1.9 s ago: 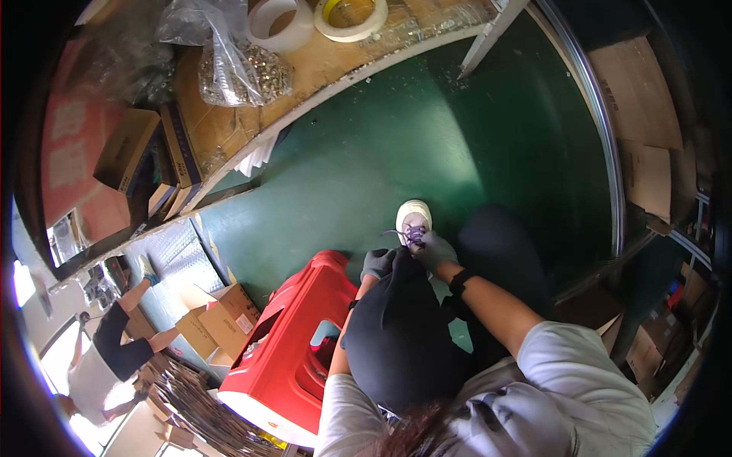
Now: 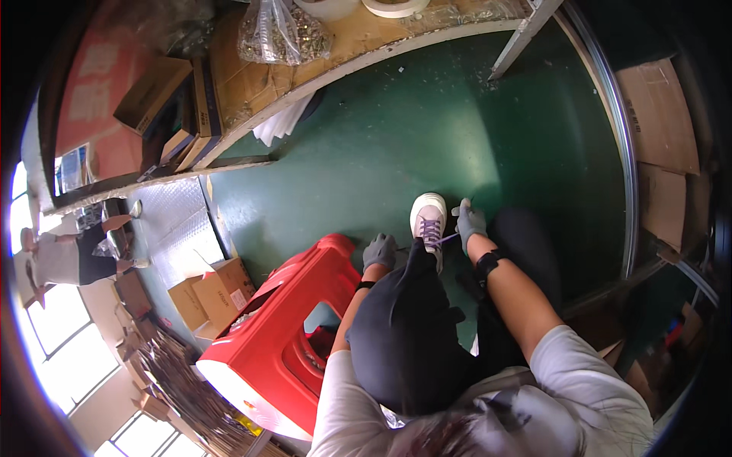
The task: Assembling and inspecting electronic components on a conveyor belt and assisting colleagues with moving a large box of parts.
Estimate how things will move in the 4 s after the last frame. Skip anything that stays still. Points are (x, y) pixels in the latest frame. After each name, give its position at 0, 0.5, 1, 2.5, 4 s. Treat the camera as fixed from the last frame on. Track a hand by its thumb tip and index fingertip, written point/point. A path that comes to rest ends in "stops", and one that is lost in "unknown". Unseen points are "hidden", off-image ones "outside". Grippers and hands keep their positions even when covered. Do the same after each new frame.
left hand: (392, 246)/(391, 240) (413, 254)/(410, 247) (410, 251)/(416, 253) (423, 240)/(422, 236) (422, 249)/(421, 245)
right hand: (461, 197)/(452, 211) (462, 191)/(452, 203) (448, 229)/(461, 217) (439, 234)/(441, 235) (434, 233)/(441, 234)

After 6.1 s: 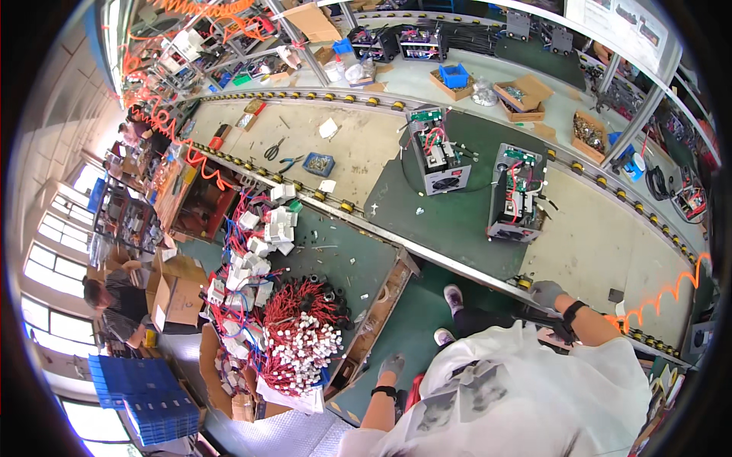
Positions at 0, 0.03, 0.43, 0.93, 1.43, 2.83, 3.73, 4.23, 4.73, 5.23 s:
open gray electronic chassis with circuit boards and wires: (436, 152) (436, 152) (436, 152) (436, 152) (436, 152) (432, 180) (434, 181) (430, 177) (435, 184) (435, 179)
left hand: (400, 357)/(399, 351) (400, 354)/(399, 349) (395, 330)/(393, 324) (415, 211)/(410, 209) (436, 192)/(433, 197) (402, 183)/(404, 178) (381, 161)/(386, 160) (387, 174)/(388, 174) (402, 181)/(401, 179) (400, 165)/(400, 160)
right hand: (532, 296)/(531, 292) (531, 293)/(530, 290) (482, 261)/(476, 259) (494, 239)/(490, 236) (484, 229)/(480, 227) (455, 169)/(462, 164) (451, 155)/(453, 152) (432, 148)/(428, 138) (414, 172)/(421, 169) (444, 155)/(442, 154)

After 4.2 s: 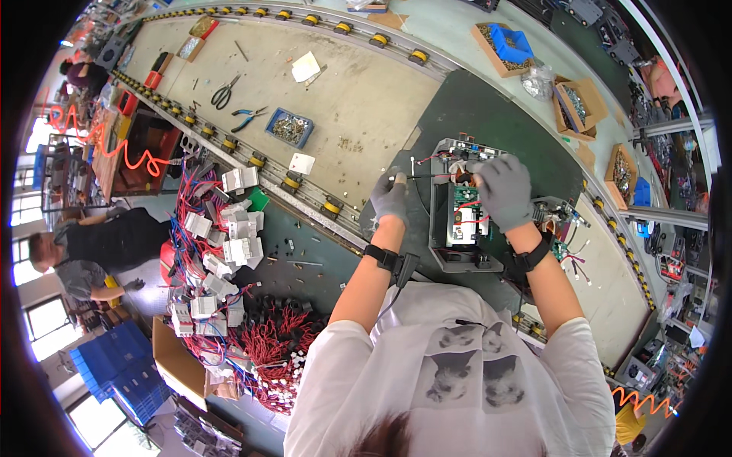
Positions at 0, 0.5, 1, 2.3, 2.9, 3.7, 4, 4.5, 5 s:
left hand: (400, 173)/(399, 169) (415, 179)/(412, 172) (418, 161)/(420, 153) (401, 176)/(404, 170) (430, 175)/(428, 168) (417, 161)/(413, 152) (429, 168)/(425, 152) (436, 172)/(434, 159) (439, 175)/(444, 158)
right hand: (484, 175)/(484, 159) (444, 193)/(453, 188) (494, 187)/(490, 182) (484, 183)/(478, 184) (475, 166)/(474, 167) (484, 171)/(489, 172) (476, 181)/(469, 169) (471, 181)/(463, 161) (502, 180)/(488, 175)

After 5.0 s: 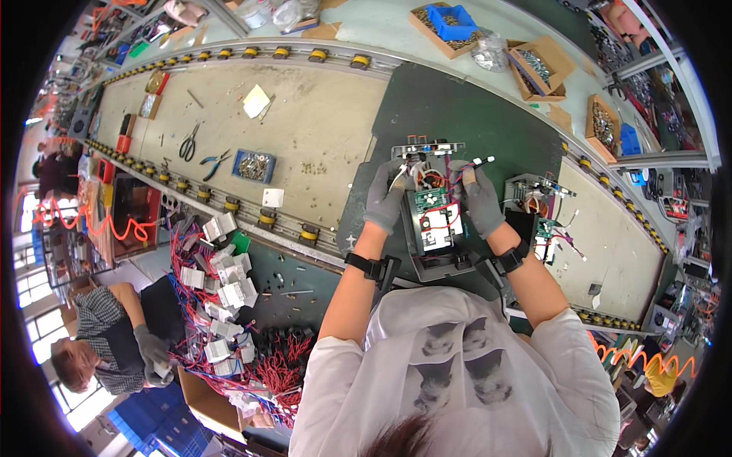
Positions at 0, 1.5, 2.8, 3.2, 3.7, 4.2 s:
left hand: (401, 181)/(402, 162) (429, 181)/(424, 175) (431, 179)/(428, 174) (430, 179)/(426, 173) (411, 169)/(410, 162) (382, 174)/(378, 155)
right hand: (467, 170)/(452, 168) (441, 169)/(442, 166) (444, 163)/(447, 160) (453, 152)/(459, 131) (460, 158)/(453, 137) (460, 161)/(449, 163)

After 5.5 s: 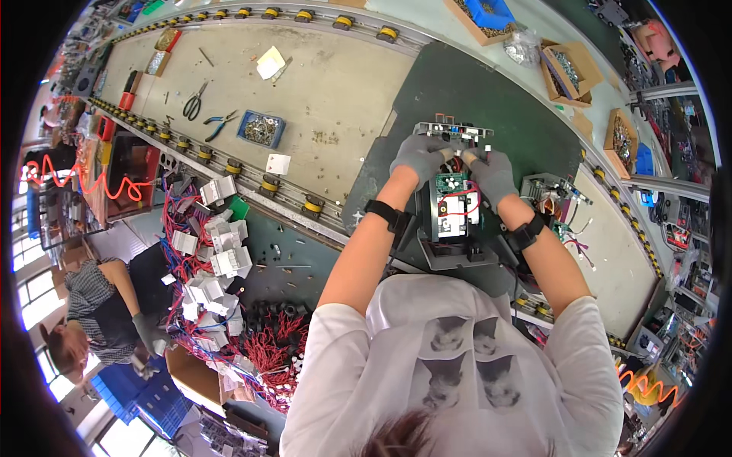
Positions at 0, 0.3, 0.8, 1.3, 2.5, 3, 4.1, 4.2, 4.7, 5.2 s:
left hand: (451, 155)/(448, 149) (445, 145)/(437, 140) (451, 141)/(447, 138) (452, 151)/(444, 144) (444, 139)/(450, 120) (446, 137)/(449, 122) (429, 114)/(426, 93) (400, 106)/(393, 93) (450, 150)/(448, 138) (417, 133)/(416, 125)
right hand: (466, 156)/(472, 156) (473, 160)/(474, 155) (461, 148)/(456, 142) (457, 145)/(452, 145) (451, 144)/(456, 156) (454, 145)/(454, 152) (482, 149)/(482, 158) (483, 148)/(477, 154) (468, 151)/(468, 144) (467, 155)/(468, 152)

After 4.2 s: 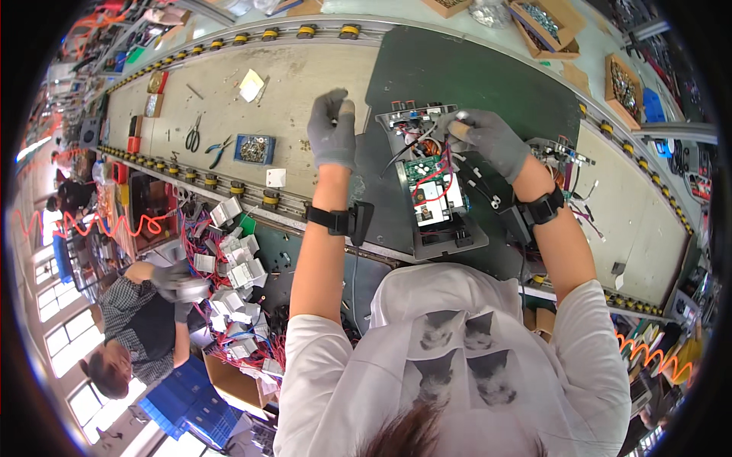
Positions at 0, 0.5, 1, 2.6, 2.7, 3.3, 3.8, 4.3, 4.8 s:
left hand: (358, 104)/(350, 93) (418, 135)/(415, 124) (384, 125)/(383, 117) (417, 170)/(410, 157) (415, 169)/(408, 157) (416, 168)/(410, 158) (414, 176)/(410, 159) (445, 183)/(446, 163) (391, 178)/(395, 169)
right hand: (454, 126)/(451, 134) (438, 132)/(437, 125) (444, 136)/(446, 133) (432, 129)/(438, 134) (432, 128)/(438, 133) (440, 127)/(441, 111) (446, 114)/(445, 98) (459, 162)/(450, 147) (519, 120)/(505, 127)

